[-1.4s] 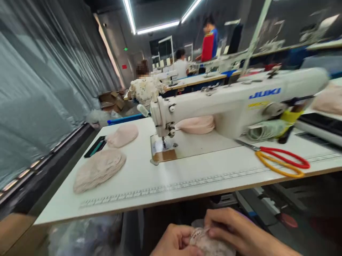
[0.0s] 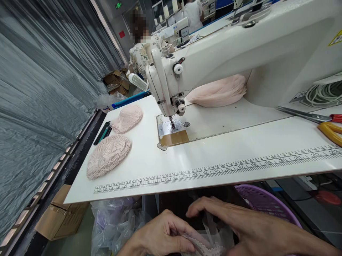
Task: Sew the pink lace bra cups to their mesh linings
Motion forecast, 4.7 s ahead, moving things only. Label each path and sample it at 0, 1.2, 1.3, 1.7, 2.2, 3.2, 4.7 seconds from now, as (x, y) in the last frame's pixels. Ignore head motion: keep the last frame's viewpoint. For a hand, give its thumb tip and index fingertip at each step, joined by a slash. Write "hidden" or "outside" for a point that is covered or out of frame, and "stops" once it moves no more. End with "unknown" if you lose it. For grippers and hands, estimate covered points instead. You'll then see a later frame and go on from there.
pink lace cup with mesh lining: (208, 242) (201, 247) (201, 249) (198, 250) (201, 254) outside outside
left hand: (200, 250)/(206, 244) outside/(195, 249) outside/(195, 250) outside/(198, 243) outside/(194, 253) outside outside
right hand: outside/(195, 224) (220, 252)/(213, 246) outside/(213, 247) outside/(216, 253) outside/(212, 253) outside outside

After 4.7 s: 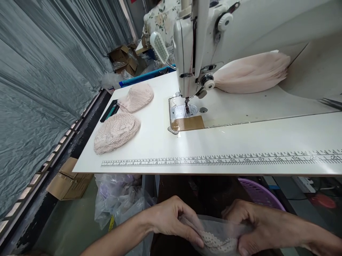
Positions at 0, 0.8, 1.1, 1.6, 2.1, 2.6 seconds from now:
pink lace cup with mesh lining: (216, 238) (211, 234) (210, 235) (213, 239) (214, 236) (213, 232)
left hand: (207, 251)/(208, 239) (202, 236)/(202, 228) (202, 244)/(205, 232) (207, 253)/(198, 240) (209, 247)/(199, 239) (208, 237)/(201, 232)
right hand: outside outside/(229, 252) (224, 248)/(227, 251) outside outside/(240, 248) outside/(226, 235)

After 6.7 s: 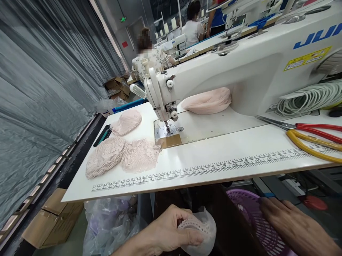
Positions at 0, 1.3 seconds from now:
pink lace cup with mesh lining: (199, 231) (203, 245)
left hand: (212, 239)/(205, 238) (200, 239)/(189, 251)
right hand: (256, 208)/(252, 214) (211, 255)/(219, 253)

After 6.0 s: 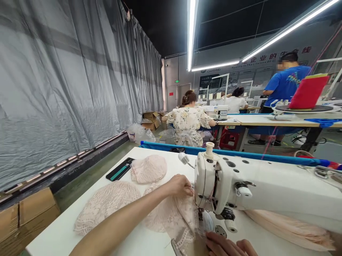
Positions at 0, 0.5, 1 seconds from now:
pink lace cup with mesh lining: (190, 217) outside hidden
left hand: (198, 191)/(192, 190) outside unknown

